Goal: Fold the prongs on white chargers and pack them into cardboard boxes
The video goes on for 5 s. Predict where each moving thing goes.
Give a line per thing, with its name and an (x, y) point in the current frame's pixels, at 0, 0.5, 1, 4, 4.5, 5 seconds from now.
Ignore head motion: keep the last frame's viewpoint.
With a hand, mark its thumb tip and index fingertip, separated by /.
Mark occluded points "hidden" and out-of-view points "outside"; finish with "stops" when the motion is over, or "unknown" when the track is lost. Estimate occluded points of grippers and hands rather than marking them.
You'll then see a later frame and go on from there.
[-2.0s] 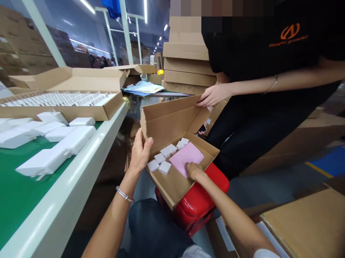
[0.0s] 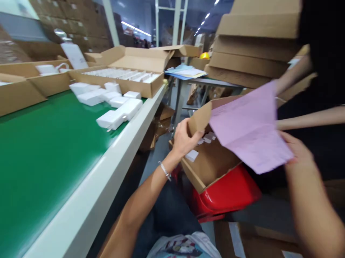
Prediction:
flat brown cardboard box with lid: (210, 153) (212, 148) (214, 149) (211, 164) (199, 168) (212, 173)
left hand: (202, 131)/(193, 120) (203, 137)/(193, 123) (202, 138)/(194, 123) (181, 154)/(180, 151) (170, 154)/(171, 150) (176, 160)/(174, 153)

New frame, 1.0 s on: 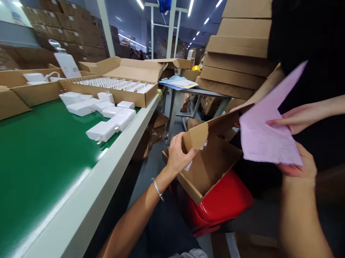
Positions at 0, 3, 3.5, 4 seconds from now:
flat brown cardboard box with lid: (208, 159) (206, 173) (194, 179) (207, 183)
left hand: (196, 149)/(188, 133) (175, 164)/(174, 161) (165, 164)/(165, 160) (170, 170)/(168, 163)
right hand: (288, 139)/(283, 131) (255, 150)/(257, 158) (267, 194)/(272, 183) (266, 230)/(280, 222)

